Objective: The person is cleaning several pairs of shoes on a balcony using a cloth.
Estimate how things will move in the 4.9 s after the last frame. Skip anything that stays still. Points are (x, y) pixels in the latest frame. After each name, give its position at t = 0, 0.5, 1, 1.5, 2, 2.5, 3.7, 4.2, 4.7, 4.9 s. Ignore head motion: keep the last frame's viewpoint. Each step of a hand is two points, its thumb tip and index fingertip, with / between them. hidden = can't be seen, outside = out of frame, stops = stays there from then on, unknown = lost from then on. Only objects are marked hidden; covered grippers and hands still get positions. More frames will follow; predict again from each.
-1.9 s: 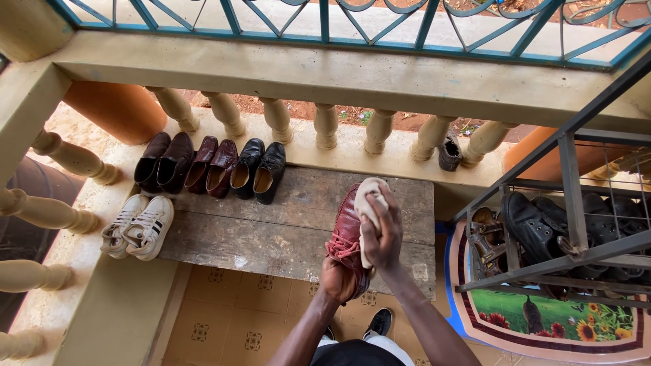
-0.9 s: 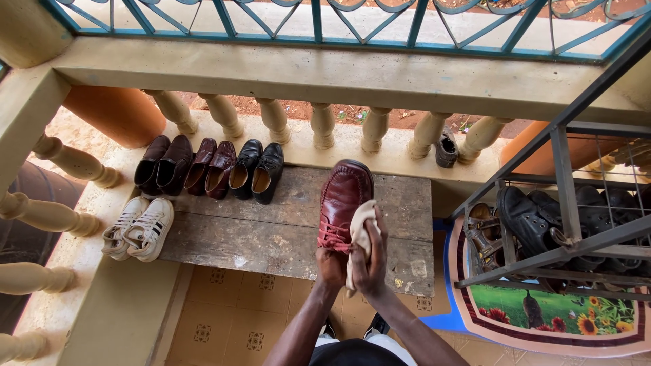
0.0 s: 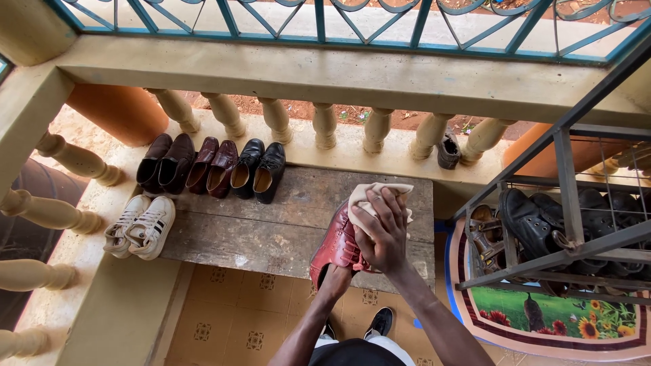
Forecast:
red leather lace-up shoe: (343, 244) (337, 250) (337, 253) (334, 254) (333, 256) (327, 258) (327, 267) (341, 266) stops
cream cleaning cloth: (376, 203) (371, 206) (374, 207) (361, 224) (365, 226) (361, 232) (364, 238) (378, 234) (387, 231) (384, 231)
left hand: (360, 265)/(360, 249) (353, 255)/(355, 234) (348, 267)/(355, 251) (350, 269)/(351, 257) (354, 261)/(359, 258) (355, 272)/(359, 250) (359, 281)/(363, 268) (355, 283)/(358, 276) (358, 281)/(370, 264) (359, 281)/(370, 265)
right hand: (360, 222)/(361, 204) (357, 219)/(360, 206) (353, 232)/(351, 219) (339, 248)/(339, 238) (351, 256)/(346, 244) (336, 256)/(333, 251) (341, 260)/(339, 256) (364, 236)/(361, 232) (372, 238)/(367, 232) (380, 233)/(380, 224)

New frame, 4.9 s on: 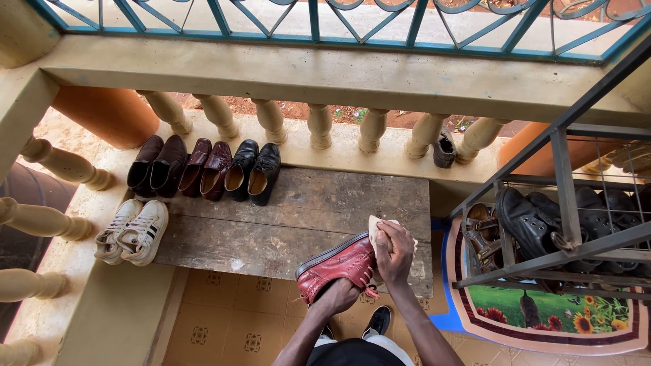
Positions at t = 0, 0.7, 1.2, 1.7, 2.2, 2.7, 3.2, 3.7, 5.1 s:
red leather lace-up shoe: (342, 264) (345, 256) (351, 250) (351, 246) (350, 220) (341, 215) (336, 194) (333, 228) (341, 255)
cream cleaning cloth: (382, 232) (380, 222) (383, 225) (379, 217) (366, 234) (358, 241) (359, 269) (375, 228) (374, 261)
left hand: (358, 282)/(368, 265) (355, 278)/(361, 263) (355, 272)/(367, 274) (349, 256)/(359, 242) (339, 241)/(348, 229) (332, 238)/(340, 224) (328, 216)/(331, 204) (358, 235)/(357, 238) (355, 251)/(368, 252)
right hand: (378, 234)/(378, 225) (374, 239)/(383, 220) (383, 234)/(390, 216) (378, 228)/(383, 208) (363, 252)/(373, 226) (360, 256)/(369, 231) (373, 243)/(368, 230) (369, 236)/(380, 219) (357, 234)/(358, 229)

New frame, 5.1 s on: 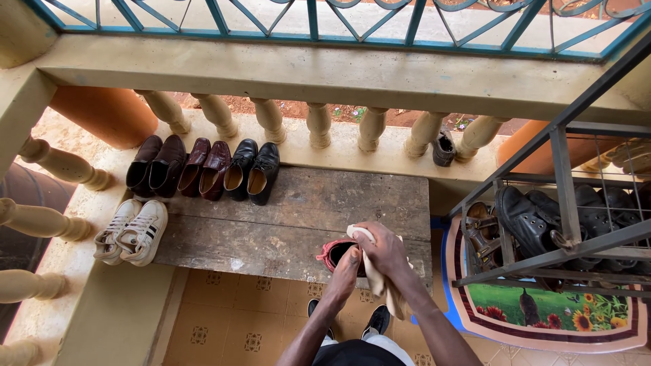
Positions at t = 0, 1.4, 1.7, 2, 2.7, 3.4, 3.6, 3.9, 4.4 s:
red leather lace-up shoe: (341, 254) (336, 262) (340, 263) (334, 261) (335, 263) (337, 265) (338, 268) (331, 266) (341, 267)
cream cleaning cloth: (373, 260) (365, 261) (363, 233) (365, 241) (364, 280) (365, 282) (366, 282) (361, 259) (367, 276)
left hand: (354, 250)/(368, 251) (336, 250)/(354, 241) (319, 245)/(350, 236) (326, 253)/(351, 244) (334, 261)/(356, 249) (338, 264)/(357, 253) (333, 262)/(356, 255) (332, 262)/(353, 260) (337, 262)/(362, 257)
right hand: (357, 233)/(357, 228) (349, 239)/(350, 228) (337, 262)/(342, 244) (342, 257)/(345, 238) (343, 254)/(346, 241) (348, 254)/(351, 243) (349, 254)/(353, 244) (341, 269)/(344, 249) (356, 249)/(356, 240)

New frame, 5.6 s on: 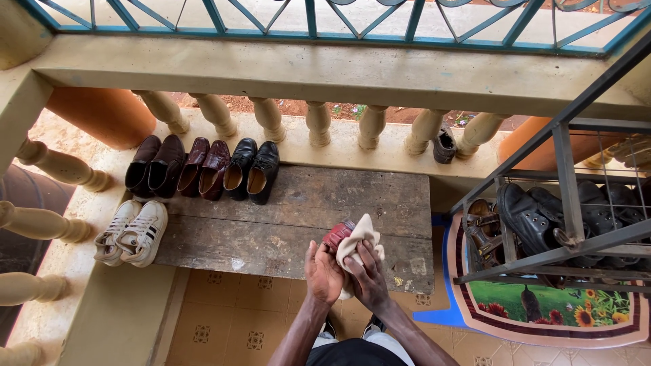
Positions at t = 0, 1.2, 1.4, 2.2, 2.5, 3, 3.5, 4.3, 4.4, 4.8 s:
red leather lace-up shoe: (340, 242) (339, 245) (338, 247) (334, 249) (338, 248) (325, 257) (324, 262) (338, 257) (336, 257) (321, 263)
cream cleaning cloth: (359, 241) (363, 241) (365, 248) (374, 230) (380, 224) (362, 229) (361, 236) (374, 218) (367, 222) (361, 236)
left hand: (309, 243)/(338, 231) (346, 248)/(349, 242) (342, 254)/(347, 253) (320, 262)/(347, 240) (332, 255)/(347, 240) (328, 259)/(347, 241) (343, 260)/(351, 249) (344, 268)/(351, 255) (348, 270)/(353, 257) (335, 263)/(348, 251)
right hand: (345, 272)/(347, 261) (351, 257)/(366, 234) (349, 267)/(360, 246) (359, 257)/(361, 238) (378, 241)/(384, 222) (340, 254)/(340, 236) (345, 253)/(342, 235) (382, 219)/(375, 215) (373, 226)/(370, 218) (338, 260)/(337, 239)

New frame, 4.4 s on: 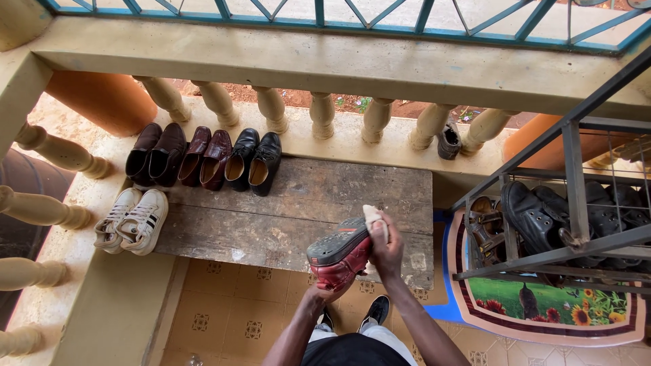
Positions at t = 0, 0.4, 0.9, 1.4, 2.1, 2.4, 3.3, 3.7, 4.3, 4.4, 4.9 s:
red leather lace-up shoe: (341, 254) (327, 260) (341, 251) (340, 242) (345, 236) (347, 241) (342, 243) (349, 250) (340, 244) (343, 248) (347, 238)
cream cleaning cloth: (374, 221) (369, 235) (393, 222) (381, 230) (397, 223) (398, 226) (379, 219) (383, 224) (353, 249) (354, 252) (370, 249)
left hand: (352, 267)/(357, 255) (341, 260)/(353, 248) (331, 256)/(352, 242) (327, 247)/(347, 235) (319, 240)/(340, 227) (336, 246)/(351, 237) (341, 245)/(353, 236) (343, 249)/(357, 239) (334, 243)/(346, 236) (336, 244)/(345, 236) (334, 247)/(337, 242)
right hand: (380, 225)/(377, 217) (345, 259)/(345, 238) (405, 219)/(397, 210) (372, 248)/(391, 226) (388, 229)/(405, 209) (393, 229)/(409, 209) (363, 232)/(376, 207) (384, 221)/(389, 205) (345, 262)/(349, 240) (349, 257)/(353, 237) (370, 245)/(383, 229)

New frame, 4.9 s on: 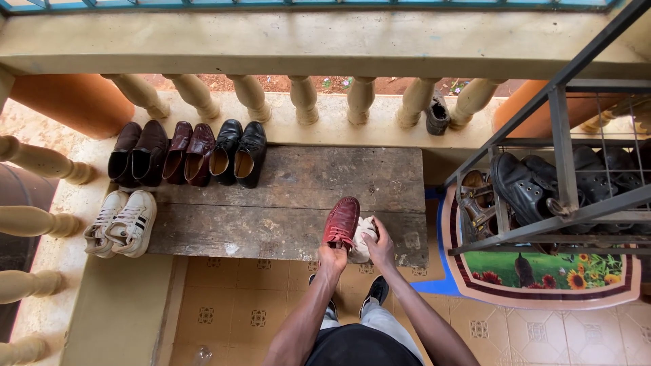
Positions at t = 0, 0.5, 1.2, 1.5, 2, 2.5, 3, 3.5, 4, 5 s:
red leather lace-up shoe: (341, 226) (338, 227) (335, 237) (333, 240) (327, 238) (356, 227) (406, 233) (441, 257) (491, 300) outside
left hand: (328, 236)/(331, 230) (324, 238)/(331, 233) (323, 251)/(322, 248) (332, 269)/(324, 262) (329, 270)/(320, 262) (353, 266)/(343, 254) (391, 269)/(382, 253) (416, 280)/(413, 262) (459, 320)/(457, 296) outside
right hand: (363, 233)/(375, 216) (374, 225)/(379, 218) (375, 242)/(390, 228) (375, 254)/(387, 241) (371, 258)/(377, 244) (361, 255)/(366, 237) (407, 267)/(414, 248) (437, 292)/(448, 275) (483, 338)/(492, 319) outside

